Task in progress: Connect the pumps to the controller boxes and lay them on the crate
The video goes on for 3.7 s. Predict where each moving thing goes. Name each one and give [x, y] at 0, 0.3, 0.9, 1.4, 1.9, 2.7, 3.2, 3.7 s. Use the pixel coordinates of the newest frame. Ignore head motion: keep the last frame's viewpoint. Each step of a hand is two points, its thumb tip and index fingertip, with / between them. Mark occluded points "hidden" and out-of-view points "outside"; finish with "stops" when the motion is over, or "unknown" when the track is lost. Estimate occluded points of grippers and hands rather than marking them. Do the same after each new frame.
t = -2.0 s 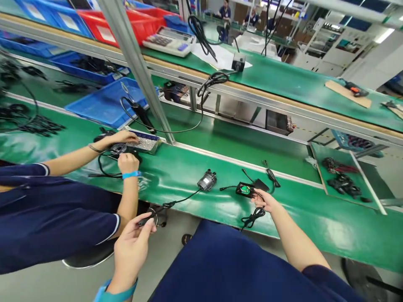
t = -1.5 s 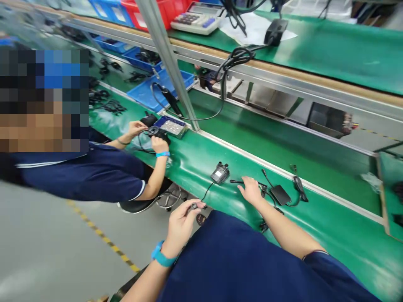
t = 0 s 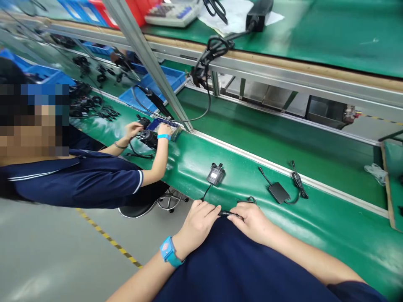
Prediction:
left hand: [219, 215]/[224, 209] [224, 216]/[226, 214] [226, 221]/[220, 225] [223, 223]/[218, 228] [219, 222]/[218, 229] [217, 222]/[214, 229] [216, 219]/[217, 220] [232, 211]/[226, 193]
right hand: [230, 217]/[232, 224] [233, 219]/[232, 224] [224, 222]/[233, 224] [221, 221]/[230, 228] [220, 228]/[227, 227] [217, 224]/[225, 230] [216, 215]/[226, 229] [199, 186]/[199, 194]

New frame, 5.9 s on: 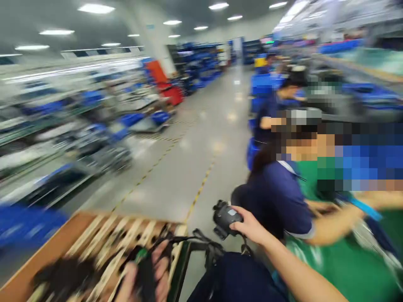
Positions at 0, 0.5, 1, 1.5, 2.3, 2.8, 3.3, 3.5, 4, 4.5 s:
black pump with cable: [225, 219] [139, 205] [74, 227] [81, 233] [89, 230] [80, 239] [69, 248] stops
black controller box with green circuit board: [144, 268] outside outside [86, 300] [105, 287] [96, 288] [78, 299] outside [97, 248] [146, 234]
left hand: [148, 257]/[169, 249] outside outside outside/[91, 300] outside/[107, 293] outside/[105, 285] outside/[91, 293] outside/[65, 296] [97, 245]/[102, 245] [147, 234]/[137, 232]
right hand: [232, 228]/[228, 210] [140, 207]/[144, 195] [60, 231]/[77, 223] [76, 235]/[71, 234] [78, 238]/[79, 231] unknown

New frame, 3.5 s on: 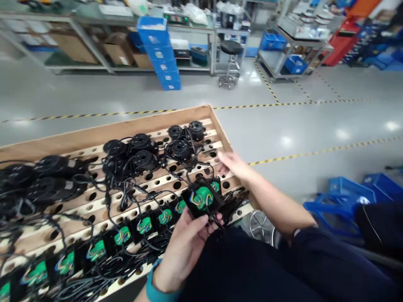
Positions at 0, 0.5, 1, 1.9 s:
black controller box with green circuit board: [202, 199] [220, 168] [232, 184] [230, 183]
left hand: [210, 216]/[207, 201] [224, 169]/[221, 168] [234, 187]/[228, 173] [221, 199]/[217, 181]
right hand: [218, 152]/[213, 163] [231, 229]/[231, 230] [240, 210]/[237, 202] [228, 197]/[220, 191]

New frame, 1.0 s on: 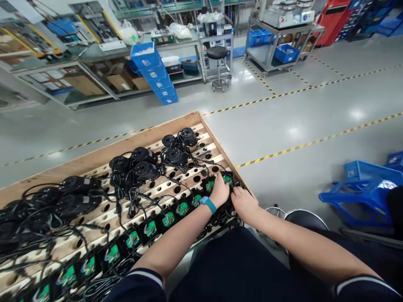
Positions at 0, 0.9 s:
left hand: [228, 182]/[222, 170] [217, 195]/[212, 179]
right hand: [235, 204]/[232, 196] [224, 193]/[217, 188]

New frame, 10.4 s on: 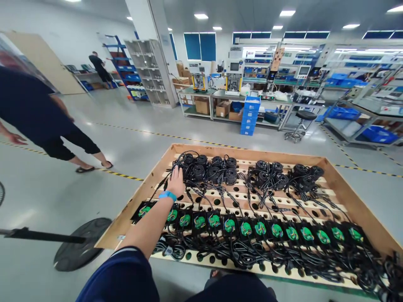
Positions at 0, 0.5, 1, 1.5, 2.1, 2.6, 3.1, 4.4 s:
left hand: [183, 182]/[181, 169] [205, 177]/[201, 170] [217, 189]/[213, 177] [232, 256]/[243, 241] [234, 254]/[234, 233] [197, 182]/[192, 175] [199, 179]/[201, 170] [232, 186]/[232, 172]

